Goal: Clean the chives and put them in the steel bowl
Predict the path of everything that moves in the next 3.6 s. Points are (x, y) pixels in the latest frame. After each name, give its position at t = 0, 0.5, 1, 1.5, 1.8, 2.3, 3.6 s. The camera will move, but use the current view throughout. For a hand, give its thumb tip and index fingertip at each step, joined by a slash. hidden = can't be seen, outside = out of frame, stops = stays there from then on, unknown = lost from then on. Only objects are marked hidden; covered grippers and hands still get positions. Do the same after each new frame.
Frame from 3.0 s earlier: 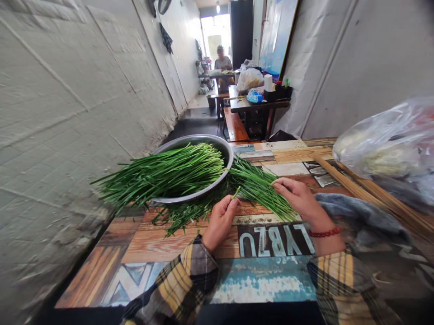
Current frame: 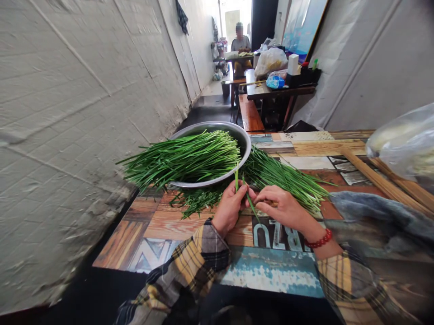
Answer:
small bunch of chives: (237, 183) (243, 185) (261, 200) (250, 190) (251, 192) (249, 187) (247, 188)
left hand: (251, 185)/(248, 190) (254, 187)/(253, 196) (271, 203)/(263, 212) (260, 193)/(255, 202) (262, 195)/(256, 204) (255, 190)/(253, 203) (256, 191)/(253, 199)
right hand: (257, 205)/(256, 206) (261, 204)/(255, 210) (272, 186)/(266, 180) (268, 194)/(265, 193) (265, 191)/(262, 193) (288, 181)/(283, 179) (285, 202)/(288, 201)

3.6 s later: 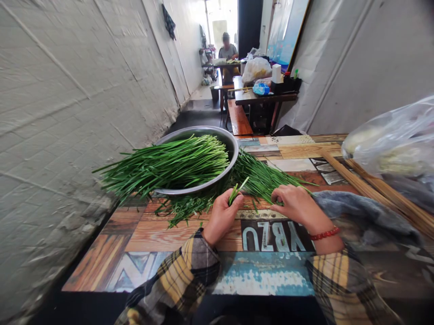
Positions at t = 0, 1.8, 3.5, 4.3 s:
small bunch of chives: (235, 192) (228, 187) (243, 196) (243, 199)
left hand: (244, 196)/(241, 204) (234, 189)/(241, 187) (246, 199)/(243, 209) (248, 200)/(243, 212)
right hand: (272, 204)/(275, 204) (265, 190)/(261, 194) (267, 187)/(263, 187) (251, 196)/(250, 195)

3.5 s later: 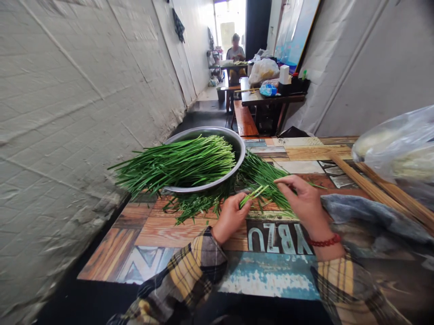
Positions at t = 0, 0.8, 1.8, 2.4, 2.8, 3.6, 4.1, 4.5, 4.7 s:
small bunch of chives: (250, 196) (250, 199) (247, 195) (246, 193) (247, 194) (252, 196) (242, 190) stops
left hand: (253, 199)/(249, 209) (255, 200)/(249, 211) (254, 198)/(250, 208) (253, 197)/(248, 208) (254, 198)/(251, 208) (258, 201)/(258, 210) (252, 194)/(251, 202) (253, 196)/(255, 203) (251, 195)/(255, 202)
right hand: (274, 188)/(270, 187) (258, 196)/(257, 195) (273, 185)/(271, 185) (260, 193)/(261, 194) (265, 192)/(264, 184) (256, 199)/(254, 197) (305, 181)/(300, 180) (296, 200)/(293, 198) (296, 198)/(294, 199)

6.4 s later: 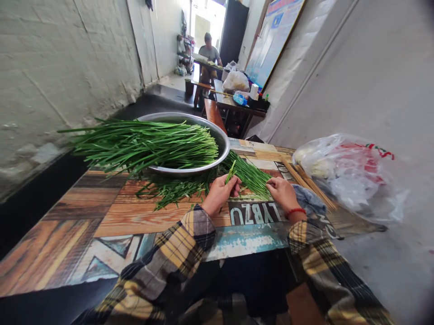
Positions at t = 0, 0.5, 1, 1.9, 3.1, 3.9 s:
small bunch of chives: (231, 173) (229, 173) (239, 182) (241, 184) (241, 185) (234, 176)
left hand: (240, 176)/(241, 184) (239, 176)/(241, 181) (246, 190)/(243, 195) (244, 191)/(240, 197) (242, 191)/(238, 197) (236, 179)/(235, 188)
right hand: (268, 184)/(267, 185) (269, 183)/(266, 187) (255, 182)/(250, 179) (251, 190)/(249, 189) (250, 184)/(249, 186) (255, 203)/(252, 201)

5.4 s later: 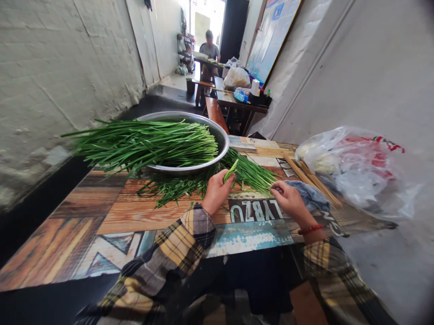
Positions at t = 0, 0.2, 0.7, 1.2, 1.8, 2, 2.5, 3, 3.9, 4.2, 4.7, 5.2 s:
small bunch of chives: (230, 172) (230, 171) (245, 188) (246, 190) (230, 172) (224, 169) (224, 168) (224, 169) (243, 185) (242, 184) (241, 183) (236, 178)
left hand: (234, 175)/(234, 183) (234, 175)/(234, 183) (247, 193)/(245, 198) (250, 195)/(246, 200) (241, 175)/(239, 184) (236, 172)/(235, 179) (234, 172)/(235, 179) (237, 172)/(235, 179) (249, 194)/(247, 198) (248, 192)/(245, 198) (247, 192)/(243, 198) (243, 185)/(240, 191)
right hand: (272, 191)/(270, 193) (266, 194)/(265, 197) (258, 194)/(256, 197) (257, 192)/(256, 194) (240, 197)/(234, 195) (247, 201)/(240, 203) (263, 196)/(258, 195) (268, 195)/(268, 197) (260, 186)/(255, 188) (251, 191)/(251, 178) (259, 188)/(255, 187) (268, 180)/(264, 183)

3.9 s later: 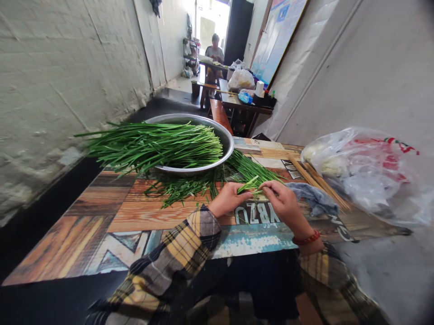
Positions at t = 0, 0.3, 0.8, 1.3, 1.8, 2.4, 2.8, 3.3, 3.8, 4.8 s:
small bunch of chives: (248, 186) (247, 185) (246, 185) (241, 179) (229, 170) (231, 171) (232, 171) (242, 181) (244, 182) (239, 177)
left hand: (254, 195)/(252, 199) (253, 193)/(249, 200) (251, 193)/(247, 200) (248, 186)/(244, 192) (235, 173)/(237, 179) (238, 175)/(237, 180) (238, 175)/(238, 180) (249, 188)/(250, 191) (248, 188)/(244, 197) (247, 185)/(246, 188)
right hand: (265, 187)/(260, 190) (256, 192)/(256, 180) (264, 190)/(260, 188) (273, 182)/(269, 184) (234, 212)/(228, 201) (264, 194)/(262, 192) (265, 193)/(265, 195) (259, 191)/(258, 195) unknown

